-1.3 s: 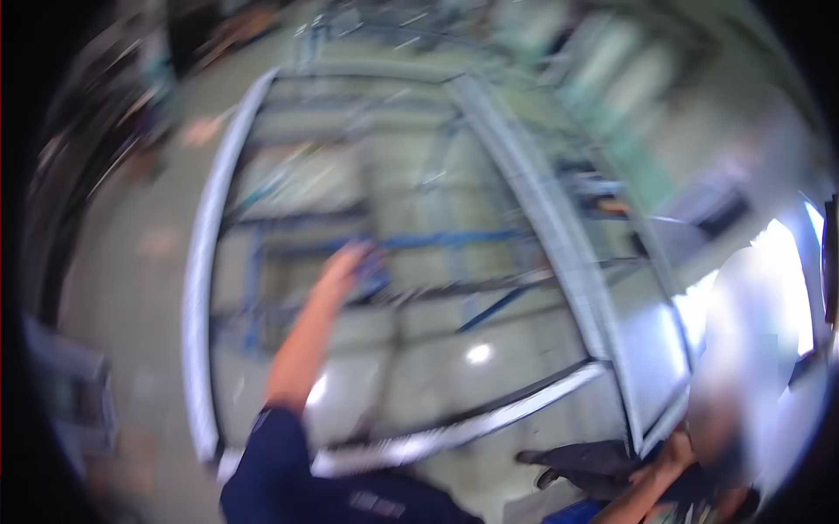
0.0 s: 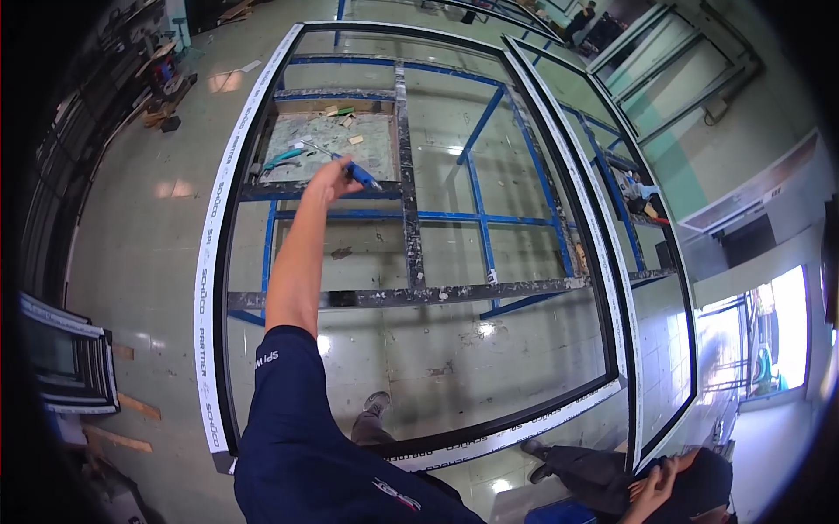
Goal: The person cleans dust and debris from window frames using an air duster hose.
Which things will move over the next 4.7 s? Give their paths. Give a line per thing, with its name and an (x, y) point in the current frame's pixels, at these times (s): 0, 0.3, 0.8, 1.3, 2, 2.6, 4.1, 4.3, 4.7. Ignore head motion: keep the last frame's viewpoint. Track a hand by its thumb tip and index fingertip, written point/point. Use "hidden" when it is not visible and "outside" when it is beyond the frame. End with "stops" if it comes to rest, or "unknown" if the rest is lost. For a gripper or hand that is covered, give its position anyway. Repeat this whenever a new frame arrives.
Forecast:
left hand: (345, 155)/(351, 163) (341, 193)/(348, 195) (467, 393)/(464, 399) (491, 421)/(487, 421) (535, 407)/(524, 407) (549, 403)/(544, 402) outside outside (634, 522)/(631, 519)
right hand: (656, 470)/(669, 460) (591, 491)/(593, 487) (514, 522)/(508, 523) outside outside outside outside outside outside

